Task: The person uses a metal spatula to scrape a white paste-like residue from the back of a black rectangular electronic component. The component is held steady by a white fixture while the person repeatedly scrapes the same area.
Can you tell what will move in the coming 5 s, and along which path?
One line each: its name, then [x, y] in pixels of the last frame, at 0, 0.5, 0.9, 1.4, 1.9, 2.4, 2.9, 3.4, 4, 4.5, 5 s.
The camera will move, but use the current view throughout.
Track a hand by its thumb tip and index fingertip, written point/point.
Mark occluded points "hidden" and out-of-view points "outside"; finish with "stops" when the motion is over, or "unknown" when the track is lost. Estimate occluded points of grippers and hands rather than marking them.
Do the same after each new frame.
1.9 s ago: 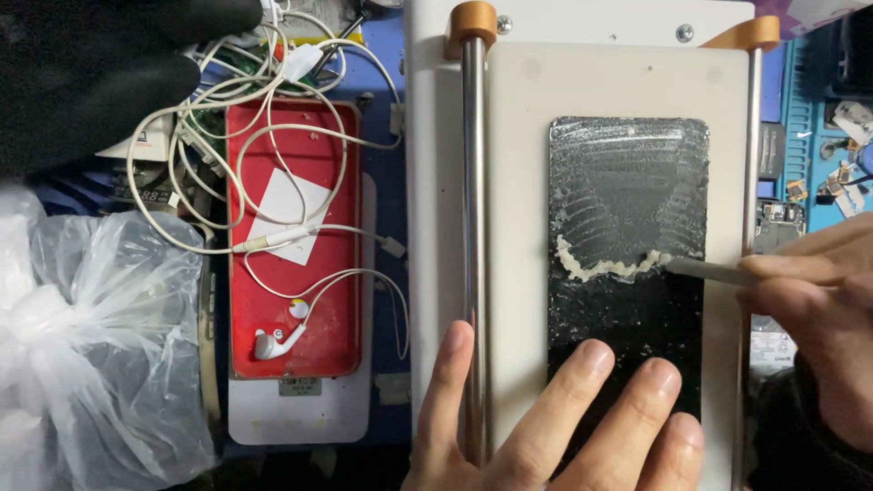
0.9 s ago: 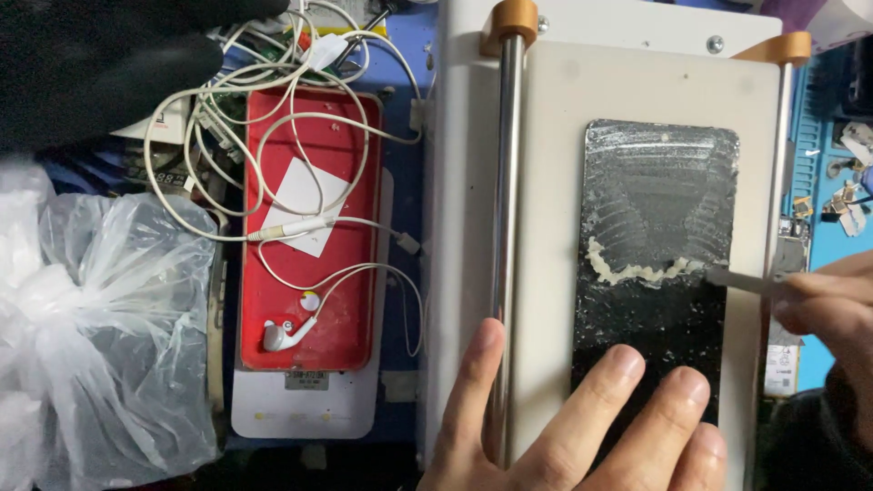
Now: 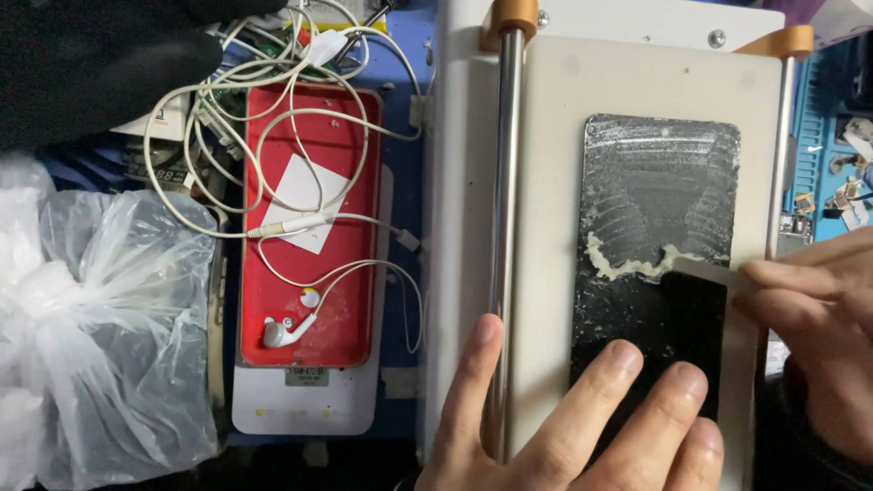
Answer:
thin metal spatula: [715, 274] [710, 281] [717, 290] [712, 290] [707, 284] [696, 280] [715, 293] [739, 296] [726, 280] [727, 288] [713, 282]
left hand: [698, 432]/[716, 410] [700, 432]/[716, 411] [704, 429]/[714, 407] [709, 432]/[714, 402] [711, 433]/[721, 401] [707, 416]/[720, 385] [718, 434]/[724, 397] [717, 433]/[715, 401] [709, 432]/[721, 406] [709, 426]/[723, 400] [711, 433]/[718, 402]
right hand: [772, 305]/[761, 298] [777, 312]/[761, 293] [752, 346]/[764, 329] [765, 340]/[779, 318] [751, 345]/[756, 325] [756, 347]/[775, 306] [772, 322]/[762, 304] [763, 354]/[768, 324] [773, 322]/[772, 301] [763, 346]/[766, 324] [769, 339]/[776, 316]

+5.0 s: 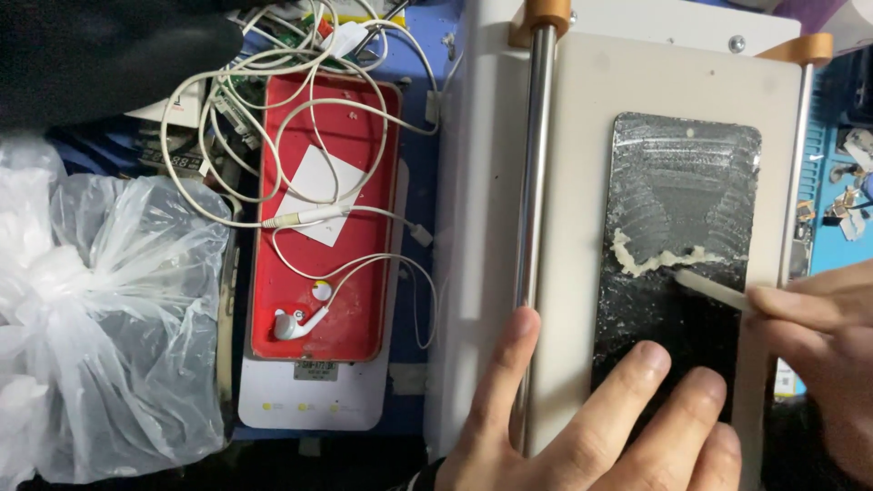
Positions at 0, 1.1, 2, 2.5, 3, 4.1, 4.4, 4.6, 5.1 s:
thin metal spatula: [716, 291] [718, 295] [719, 300] [724, 304] [722, 298] [714, 289] [695, 283] [714, 294] [723, 292]
left hand: [727, 436]/[735, 404] [741, 448]/[735, 412] [733, 446]/[731, 414] [737, 444]/[732, 409] [736, 445]/[732, 413] [716, 435]/[737, 410] [713, 419]/[729, 400] [732, 439]/[727, 404] [731, 436]/[732, 404]
right hand: [771, 346]/[778, 324] [777, 349]/[777, 327] [768, 334]/[757, 321] [758, 362]/[761, 340] [771, 338]/[771, 331] [752, 347]/[764, 319] [757, 318]/[757, 313] [762, 331]/[762, 318] [749, 358]/[756, 339]

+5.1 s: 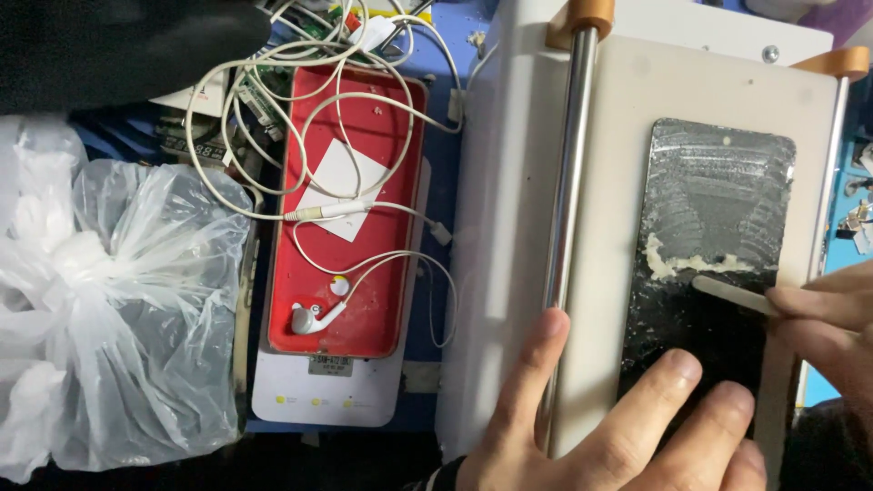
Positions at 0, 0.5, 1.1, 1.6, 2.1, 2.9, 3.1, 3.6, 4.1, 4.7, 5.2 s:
thin metal spatula: [737, 295] [728, 313] [701, 291] [717, 297] [723, 293] [723, 293] [736, 296] [738, 294] [727, 296] [719, 306] [712, 301]
left hand: [754, 437]/[757, 405] [749, 435]/[757, 403] [727, 417]/[751, 397] [734, 416]/[757, 394] [729, 406]/[760, 386] [727, 413]/[753, 391] [718, 413]/[748, 395] [698, 403]/[731, 393] [699, 405]/[731, 393] [715, 411]/[739, 386] [708, 398]/[741, 382]
right hand: [761, 360]/[770, 342] [751, 370]/[774, 342] [751, 339]/[775, 334] [756, 359]/[773, 344] [757, 350]/[762, 331] [758, 347]/[761, 337] [760, 353]/[774, 342] [764, 357]/[783, 339] [770, 354]/[779, 332] [760, 358]/[766, 346] [761, 353]/[767, 333]

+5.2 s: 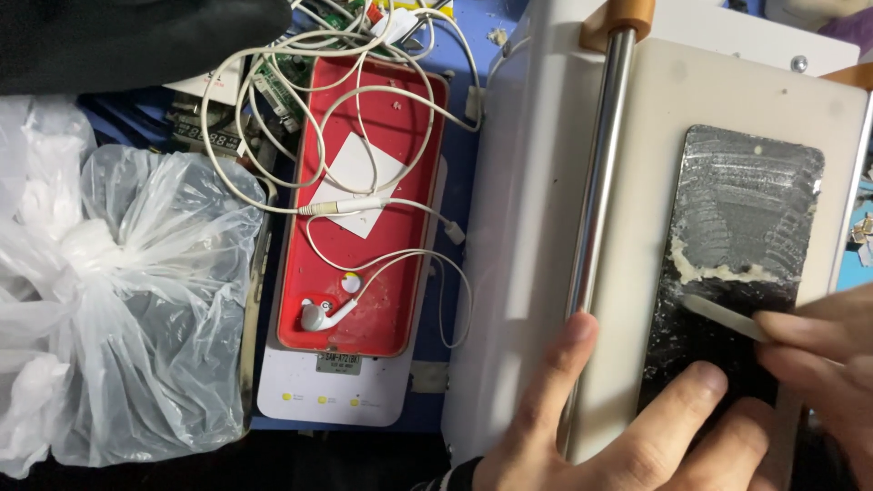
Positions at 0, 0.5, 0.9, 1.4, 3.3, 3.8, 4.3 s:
thin metal spatula: [724, 315] [716, 308] [709, 302] [707, 292] [730, 350] [732, 349] [759, 302]
left hand: [738, 412]/[773, 397] [731, 399]/[763, 386] [729, 398]/[776, 385] [735, 402]/[782, 389] [712, 363]/[753, 378] [712, 412]/[749, 401] [651, 400]/[682, 372]

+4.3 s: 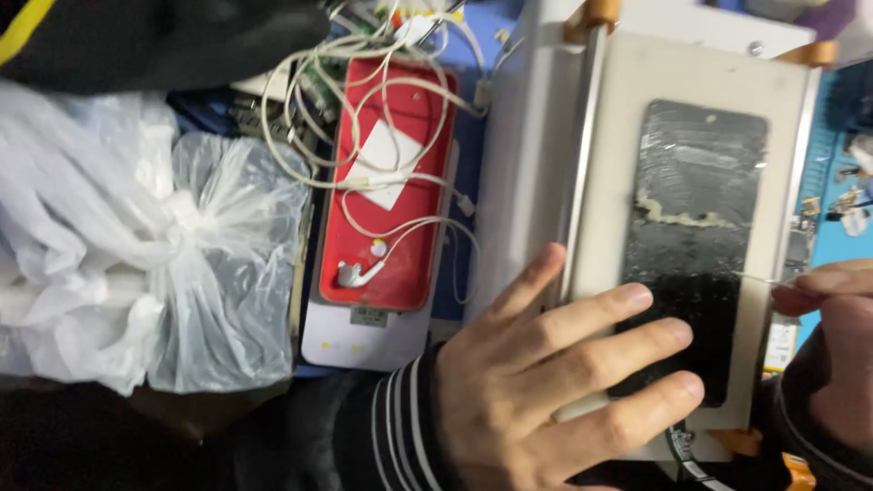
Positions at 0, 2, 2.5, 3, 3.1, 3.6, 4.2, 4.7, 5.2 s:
thin metal spatula: [758, 280] [721, 326] [687, 292] [696, 313] [687, 290] [700, 319] [703, 313] [713, 283] [695, 289]
left hand: [658, 410]/[689, 382] [719, 414]/[760, 414] [720, 420]/[745, 418] [735, 427]/[757, 428] [736, 430]/[757, 426] [740, 430]/[755, 432] [733, 429]/[757, 427] [741, 433]/[763, 434] [739, 429]/[761, 435]
right hand: [838, 290]/[826, 293] [693, 366]/[718, 343] [659, 345]/[695, 333] [733, 368]/[779, 358] [726, 349]/[790, 354] [728, 362]/[778, 345] [746, 347]/[782, 344] [751, 347]/[805, 339] [747, 356]/[783, 326]

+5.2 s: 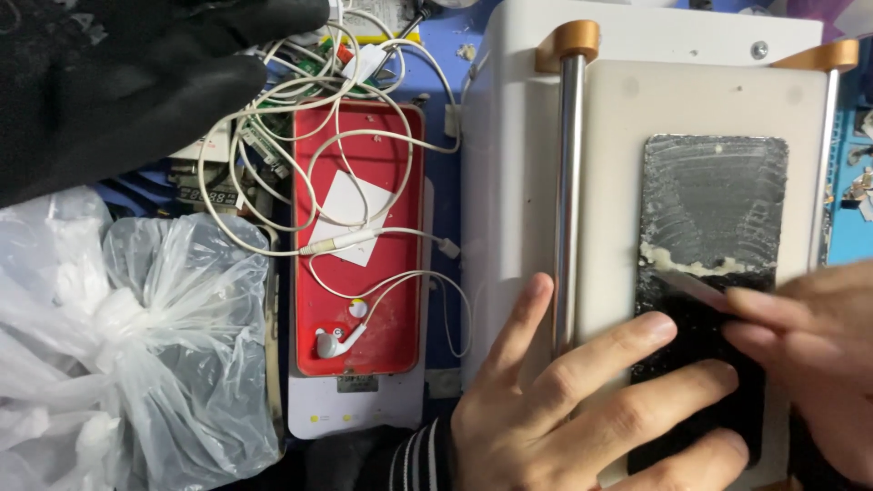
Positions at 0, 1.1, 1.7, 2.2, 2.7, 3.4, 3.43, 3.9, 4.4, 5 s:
thin metal spatula: [696, 289] [725, 304] [738, 308] [722, 330] [687, 303] [681, 287] [680, 288] [689, 319] [704, 303] [701, 323]
left hand: [718, 419]/[737, 423] [718, 432]/[731, 432] [713, 425]/[723, 430] [727, 449]/[736, 425] [712, 435]/[728, 429] [711, 431]/[736, 428] [709, 431]/[734, 428] [719, 424]/[727, 415] [716, 420]/[727, 418] [721, 415]/[732, 409]
right hand: [750, 355]/[783, 324] [772, 352]/[798, 310] [761, 378]/[769, 342] [773, 376]/[811, 353] [746, 369]/[774, 357] [730, 346]/[765, 330] [728, 350]/[770, 336] [730, 367]/[759, 357] [678, 367]/[697, 335] [768, 367]/[787, 348]

